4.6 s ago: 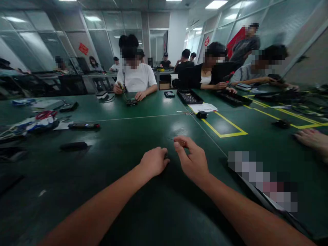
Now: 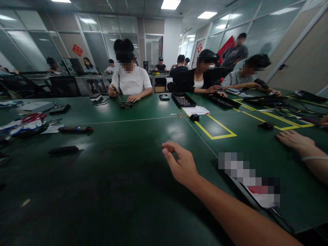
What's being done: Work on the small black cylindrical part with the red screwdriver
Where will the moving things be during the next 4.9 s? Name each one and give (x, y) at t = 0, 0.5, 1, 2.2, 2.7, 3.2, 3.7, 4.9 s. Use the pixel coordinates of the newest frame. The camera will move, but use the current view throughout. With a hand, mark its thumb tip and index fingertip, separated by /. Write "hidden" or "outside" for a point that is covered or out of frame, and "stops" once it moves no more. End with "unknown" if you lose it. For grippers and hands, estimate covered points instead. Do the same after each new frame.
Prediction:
black cylindrical part with silver end: hidden hidden (61, 165) (151, 159) (150, 159) (148, 158) stops
right hand: (165, 151)/(161, 147) (165, 150)/(161, 146) (166, 149)/(163, 143) (170, 149)/(169, 149) (167, 152)/(165, 150) (172, 149)/(167, 147) (171, 150)/(165, 148) (172, 145)/(168, 146)

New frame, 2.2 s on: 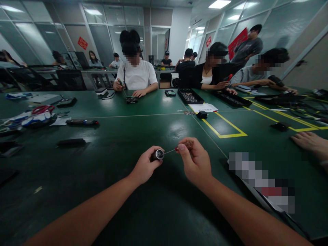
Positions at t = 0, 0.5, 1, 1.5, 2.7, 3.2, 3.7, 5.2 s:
left hand: (162, 161)/(164, 153) (163, 159)/(162, 152) (162, 159)/(161, 151) (161, 157)/(161, 149) (162, 157)/(163, 148) (159, 154)/(160, 145) stops
right hand: (179, 145)/(177, 145) (176, 148)/(173, 146) (182, 146)/(176, 143) (180, 146)/(174, 145) (181, 141)/(177, 142) (183, 137)/(179, 140) (178, 142)/(175, 145) (177, 143)/(173, 145)

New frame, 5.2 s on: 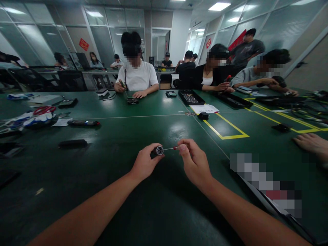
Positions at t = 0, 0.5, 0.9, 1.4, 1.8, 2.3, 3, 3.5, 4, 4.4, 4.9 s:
small red screwdriver: (176, 148) (176, 148) (175, 148) (179, 143) (177, 145) (174, 147) (179, 142) (175, 147) (175, 149) (175, 148) (179, 143)
right hand: (180, 145)/(176, 147) (180, 145)/(175, 147) (179, 146)/(176, 145) (185, 136)/(183, 140) (181, 140)/(178, 142) (178, 147)/(174, 144) (185, 137)/(181, 141) (181, 143)/(175, 147) (180, 145)/(174, 149) (181, 145)/(176, 144) (185, 137)/(181, 141)

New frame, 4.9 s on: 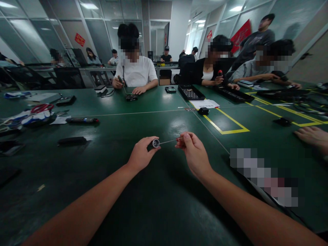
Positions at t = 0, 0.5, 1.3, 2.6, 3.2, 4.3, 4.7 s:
right hand: (184, 133)/(180, 136) (180, 139)/(174, 144) (185, 131)/(183, 136) (177, 141)/(174, 141) (180, 142)/(179, 137) (181, 134)/(178, 138) (180, 138)/(176, 138)

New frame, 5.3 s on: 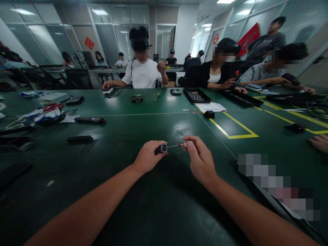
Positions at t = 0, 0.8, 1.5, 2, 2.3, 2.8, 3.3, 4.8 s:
small red screwdriver: (181, 145) (186, 141) (182, 146) (181, 146) (180, 145) (189, 140) (183, 141) (186, 141)
right hand: (187, 141)/(182, 140) (191, 133)/(190, 138) (188, 140)/(182, 145) (185, 142)/(181, 144) (186, 143)/(183, 141) (193, 133)/(192, 139) (188, 137)/(185, 139) (190, 133)/(189, 139)

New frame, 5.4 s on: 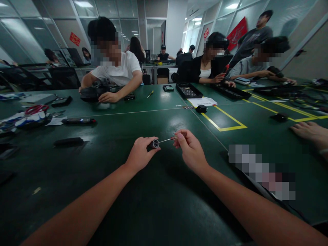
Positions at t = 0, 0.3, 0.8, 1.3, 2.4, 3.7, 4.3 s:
black cylindrical part with silver end: (154, 144) (155, 145) (155, 145) (151, 143) (155, 146) (160, 152) (139, 160)
left hand: (158, 148)/(158, 140) (159, 149)/(160, 140) (160, 150)/(160, 140) (154, 147)/(156, 139) (158, 151)/(159, 142) (161, 157)/(162, 152) (152, 145)/(153, 148)
right hand: (177, 133)/(174, 136) (178, 135)/(174, 134) (178, 137)/(174, 136) (182, 129)/(181, 134) (176, 136)/(174, 140) stops

